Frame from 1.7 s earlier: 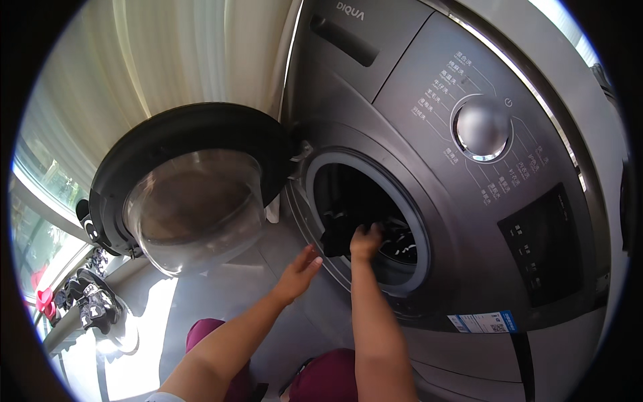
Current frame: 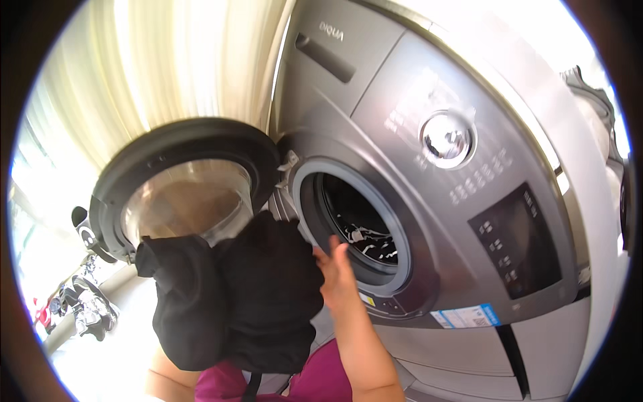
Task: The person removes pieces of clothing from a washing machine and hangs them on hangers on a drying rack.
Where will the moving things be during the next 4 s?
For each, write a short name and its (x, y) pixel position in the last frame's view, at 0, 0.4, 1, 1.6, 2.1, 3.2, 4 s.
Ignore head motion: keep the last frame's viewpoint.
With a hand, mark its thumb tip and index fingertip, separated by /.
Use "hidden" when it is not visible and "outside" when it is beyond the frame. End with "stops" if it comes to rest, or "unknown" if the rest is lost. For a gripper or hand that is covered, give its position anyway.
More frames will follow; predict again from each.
black garment: (241, 296) (224, 354) hidden hidden hidden hidden hidden
left hand: (233, 319)/(239, 303) (205, 346)/(205, 316) unknown
right hand: (332, 254)/(326, 239) (347, 300)/(345, 276) unknown

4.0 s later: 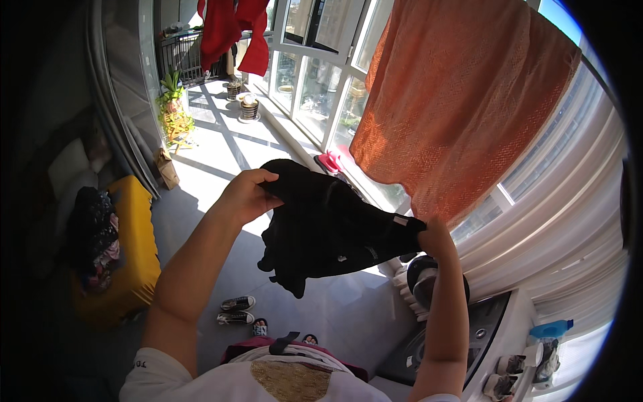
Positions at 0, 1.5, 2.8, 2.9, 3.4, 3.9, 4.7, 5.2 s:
black garment: (327, 226) (321, 235) (314, 250) (317, 249) (322, 253) (329, 252) (324, 243) (318, 239)
left hand: (274, 175)/(284, 170) (318, 180)/(338, 187) (309, 205)/(318, 206) (307, 208)/(315, 208) (324, 212)/(329, 220) (335, 232)/(339, 232) (299, 217)/(310, 218) (311, 215)/(309, 212)
right hand: (420, 235)/(418, 229) (327, 238)/(329, 225) (333, 240)/(346, 234) (344, 247)/(352, 247) (352, 245)/(356, 243) (321, 255)/(316, 249) (353, 239)/(357, 212) (338, 261)/(341, 260)

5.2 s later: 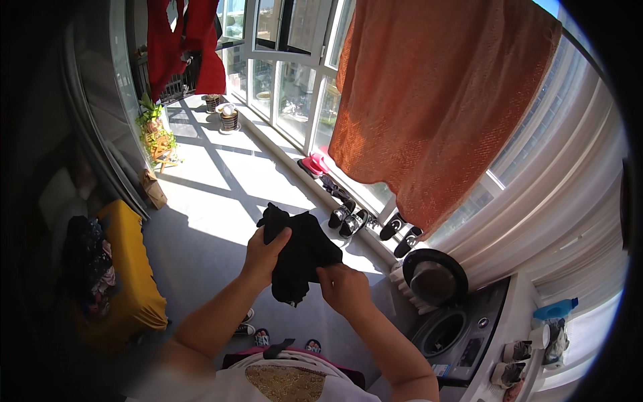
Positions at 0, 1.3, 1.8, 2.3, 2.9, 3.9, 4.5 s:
black garment: (298, 251) (300, 250) (303, 251) (311, 266) (303, 256) (310, 252) (306, 244)
left hand: (287, 229)/(287, 225) (292, 249)/(290, 226) (295, 239)/(294, 223) (311, 277)/(295, 237) (291, 238)/(295, 228) (277, 228)/(289, 232) (315, 260)/(296, 221)
right hand: (321, 271)/(324, 270) (353, 250)/(351, 248) (336, 268)/(339, 248) (338, 259)/(333, 240) (335, 274)/(342, 241) (358, 233)/(358, 223) (326, 245)/(333, 252)

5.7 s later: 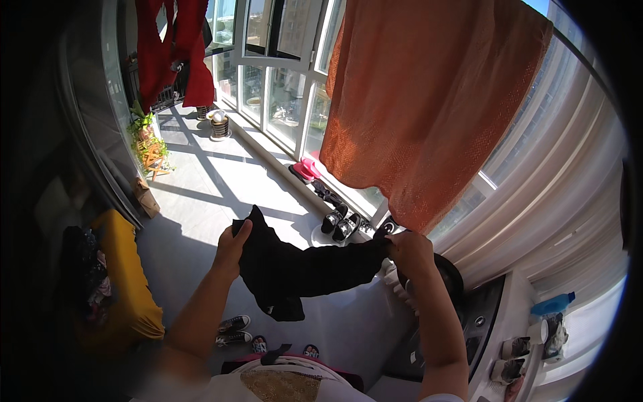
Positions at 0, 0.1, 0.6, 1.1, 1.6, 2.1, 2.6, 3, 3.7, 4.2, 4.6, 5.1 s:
black garment: (296, 269) (313, 260) (314, 257) (318, 274) (324, 284) (321, 256) (307, 279) (321, 254) (297, 243) (285, 242) (300, 250) (312, 264)
left hand: (248, 221)/(252, 227) (246, 216)/(246, 219) (329, 281)/(302, 233) (308, 257)/(300, 245) (317, 268)/(311, 246) (300, 254)/(290, 232) (304, 267)/(292, 242) (315, 271)/(294, 235) (282, 248)/(279, 189) (252, 187)/(261, 175) (289, 214)/(284, 203) (297, 296)/(258, 274)
right hand: (387, 249)/(392, 249) (402, 238)/(403, 239) (340, 237)/(332, 244) (342, 255)/(352, 243) (345, 276)/(349, 259) (391, 247)/(395, 235) (316, 286)/(317, 277) (357, 239)/(367, 240) (348, 274)/(362, 254) (365, 252)/(374, 236) (335, 244)/(335, 237) (347, 231)/(342, 227)

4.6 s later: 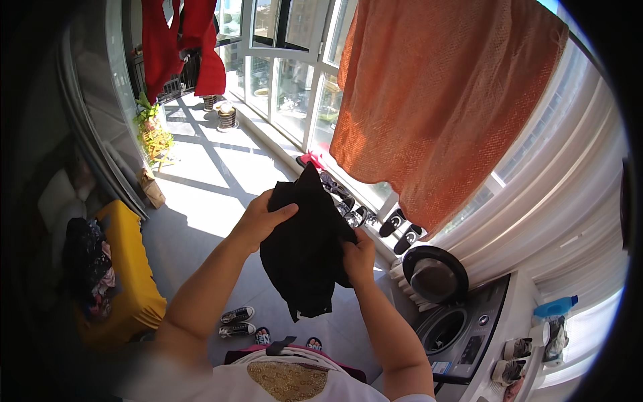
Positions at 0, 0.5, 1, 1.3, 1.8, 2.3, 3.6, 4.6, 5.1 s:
black garment: (306, 243) (318, 258) (314, 257) (276, 260) (231, 237) (172, 178) (178, 116) (171, 108) (175, 113)
left hand: (295, 207)/(290, 195) (302, 290)/(262, 267) (256, 221)/(282, 214) (260, 201)/(288, 205) (222, 213)/(241, 214) (181, 194)/(176, 178) (175, 103)/(180, 101) stops
right hand: (342, 238)/(342, 231) (354, 225)/(348, 221) (369, 227)/(374, 227) (313, 250)/(314, 241) (234, 217)/(231, 208) (173, 159)/(173, 153) (177, 117)/(177, 119) (178, 102)/(186, 99) (185, 117)/(188, 113)

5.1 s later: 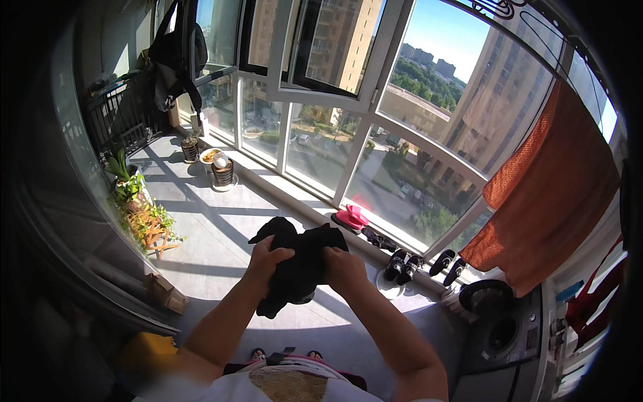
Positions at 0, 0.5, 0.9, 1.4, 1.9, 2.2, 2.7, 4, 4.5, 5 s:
black garment: (297, 264) (307, 273) (301, 265) (307, 257) (303, 264) (303, 281) (310, 288) (320, 258) (306, 265) (319, 263)
left hand: (289, 248)/(291, 239) (310, 259)/(308, 240) (249, 220)/(263, 218) (248, 213)/(250, 206) (291, 249)/(286, 232) (305, 256)/(296, 235) (310, 262)/(311, 228) (334, 256)/(330, 240) (297, 223)/(303, 222) (331, 276)/(322, 245)
right hand: (321, 267)/(321, 257) (320, 273)/(322, 264) (363, 254)/(356, 248) (408, 243)/(404, 238) (334, 271)/(337, 270) (316, 267)/(319, 270) (319, 274)/(319, 255) (368, 238)/(346, 232) (330, 260)/(336, 248) (347, 245)/(346, 259)

